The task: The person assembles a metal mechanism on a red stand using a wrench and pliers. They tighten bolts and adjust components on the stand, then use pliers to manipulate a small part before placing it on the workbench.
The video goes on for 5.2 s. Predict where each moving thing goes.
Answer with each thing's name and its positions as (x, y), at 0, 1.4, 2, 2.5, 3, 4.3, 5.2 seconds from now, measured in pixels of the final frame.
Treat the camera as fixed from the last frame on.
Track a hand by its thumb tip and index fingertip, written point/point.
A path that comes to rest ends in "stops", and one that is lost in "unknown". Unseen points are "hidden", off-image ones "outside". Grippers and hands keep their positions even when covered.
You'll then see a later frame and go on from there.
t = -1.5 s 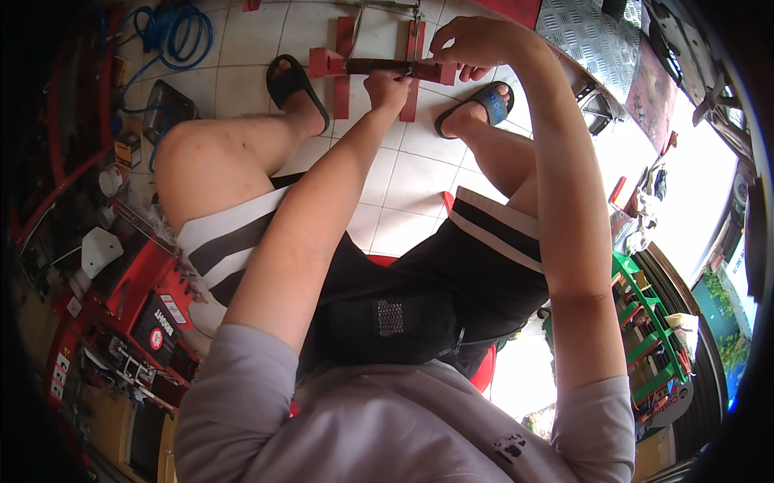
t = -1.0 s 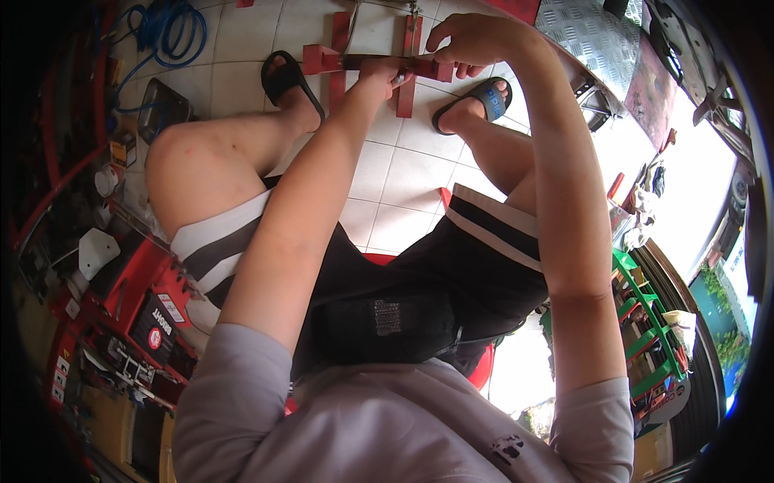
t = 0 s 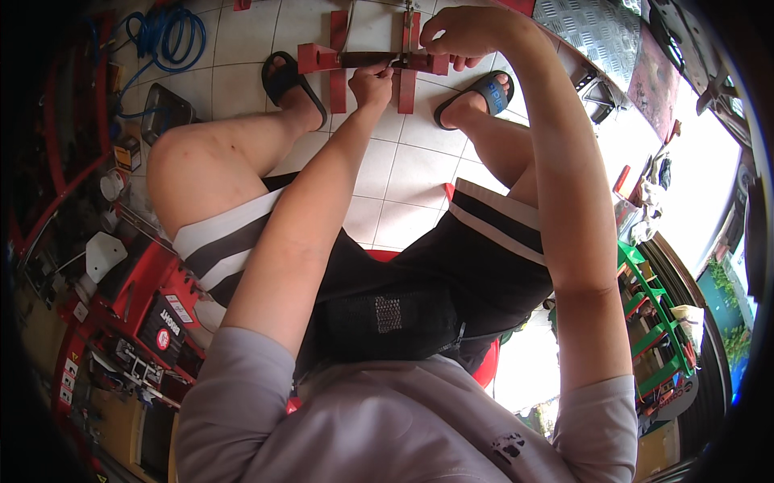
left hand: (392, 70)/(386, 64) (403, 55)/(401, 58) (388, 67)/(393, 73) (395, 71)/(400, 78) (402, 74)/(403, 79) (405, 60)/(405, 65) (408, 53)/(405, 68)

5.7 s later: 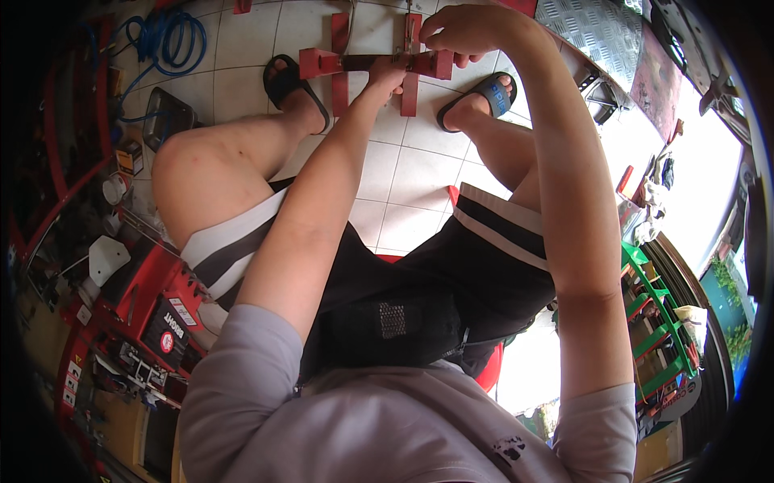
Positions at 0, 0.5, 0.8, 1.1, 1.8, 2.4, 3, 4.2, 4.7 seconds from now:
small silver wrench: (397, 58) (395, 55) (397, 54) (396, 53) (398, 56) outside (382, 33) (399, 58) (397, 50)
left hand: (408, 57)/(407, 68) (406, 59)/(405, 66) (405, 57)/(407, 65) (405, 56)/(405, 64) (408, 58)/(404, 68) outside (411, 32)/(409, 32) (404, 58)/(404, 63) (403, 56)/(402, 63)
right hand: (439, 45)/(445, 57) (437, 45)/(443, 57) (437, 46)/(445, 57) (432, 45)/(440, 56) (435, 45)/(441, 55) (447, 41)/(437, 51) (442, 35)/(435, 35) (435, 27)/(426, 26) (433, 26)/(424, 24)

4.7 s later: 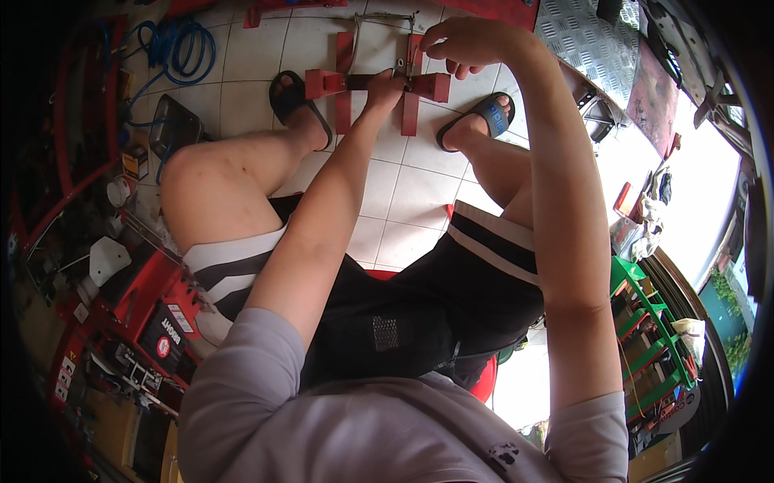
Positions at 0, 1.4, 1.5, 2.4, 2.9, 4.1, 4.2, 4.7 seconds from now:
small silver wrench: (397, 70) (398, 73) (398, 73) (401, 76) (396, 74) (398, 73) (385, 66) outside
left hand: (402, 76)/(401, 83) (405, 76)/(400, 89) (407, 78)/(401, 90) (405, 79)/(400, 93) (403, 78)/(398, 91) (403, 79)/(403, 94) (389, 67)/(390, 82) outside
right hand: (429, 49)/(422, 47) (437, 55)/(429, 62) (437, 54)/(429, 61) (441, 57)/(423, 59) (440, 54)/(426, 61) (444, 55)/(431, 61) (426, 52)/(418, 52) (432, 51)/(428, 54)

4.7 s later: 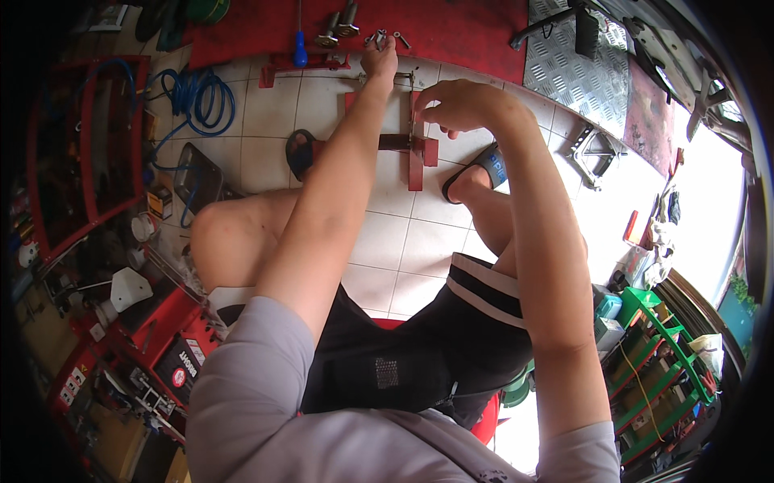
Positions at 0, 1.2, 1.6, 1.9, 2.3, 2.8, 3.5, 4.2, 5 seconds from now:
small silver wrench: (381, 40) (406, 134) (409, 132) (410, 131) (411, 131) (407, 133) (403, 101) (387, 59) (406, 121)
left hand: (390, 42)/(387, 48) (415, 144)/(415, 139) (414, 142)/(413, 140) (413, 140)/(410, 143) (412, 140)/(409, 145) (411, 143)/(411, 140) (403, 105)/(399, 105) (389, 61)/(390, 66) (412, 119)/(413, 130)
right hand: (431, 115)/(429, 116) (430, 104)/(425, 101) (426, 103)/(420, 101) (427, 104)/(420, 102) (431, 107)/(425, 110) (432, 107)/(426, 105) (433, 108)/(430, 110) (434, 100)/(430, 98) (434, 101)/(429, 99)

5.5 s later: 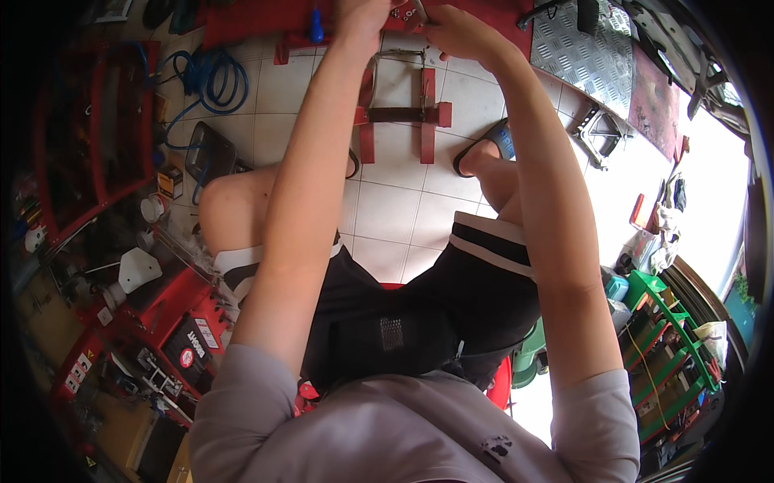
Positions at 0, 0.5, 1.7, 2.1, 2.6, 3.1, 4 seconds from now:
small silver wrench: hidden hidden (398, 62) (411, 93) (426, 109) (418, 111) (422, 95)
pliers: (422, 13) (409, 18) (408, 53) (419, 79) (428, 104) (430, 107) (439, 112)
left hand: outside (320, 137)/(327, 138) (409, 67)/(411, 69) (418, 104)/(415, 103) (431, 112)/(431, 111) (421, 109)/(422, 115) (427, 99)/(430, 104)
right hand: (431, 27)/(417, 24) (431, 34)/(435, 35) (435, 55)/(433, 57) (452, 78)/(451, 86) (432, 119)/(425, 109) (437, 117)/(436, 112) (435, 114)/(432, 109)

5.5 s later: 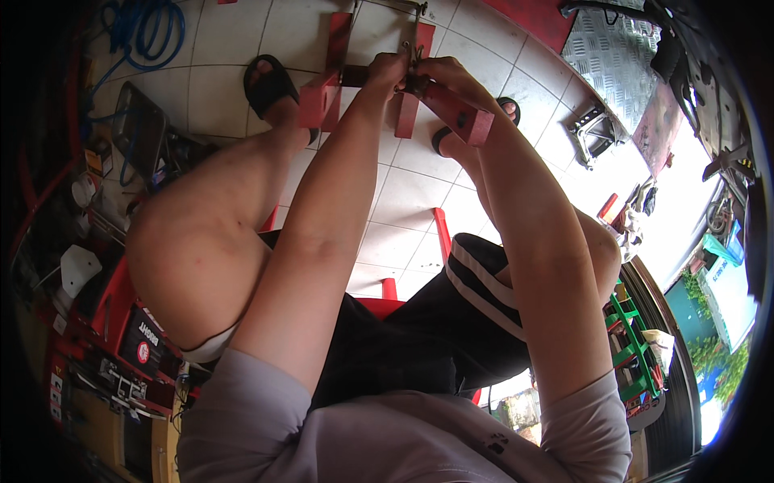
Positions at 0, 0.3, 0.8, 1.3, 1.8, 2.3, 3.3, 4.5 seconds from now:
small silver wrench: (405, 53) (402, 50) (410, 51) (412, 47) (406, 45) (407, 46) (405, 40) (412, 36)
pliers: (415, 66) (418, 67) (424, 68) (424, 67) (424, 66) (426, 63) (430, 55) (440, 48)
left hand: (408, 54)/(409, 66) (409, 61)/(410, 66) (416, 65)/(412, 62) (428, 66)/(413, 67) (419, 63)/(415, 66) (419, 60)/(418, 64) (422, 59)/(423, 58) (429, 53)/(426, 52)
right hand: (419, 72)/(413, 73) (417, 71)/(412, 73) (419, 67)/(418, 64) (423, 64)/(421, 62) (423, 65)/(416, 64) (425, 67)/(421, 59) (429, 59)/(425, 56) (440, 54)/(438, 52)

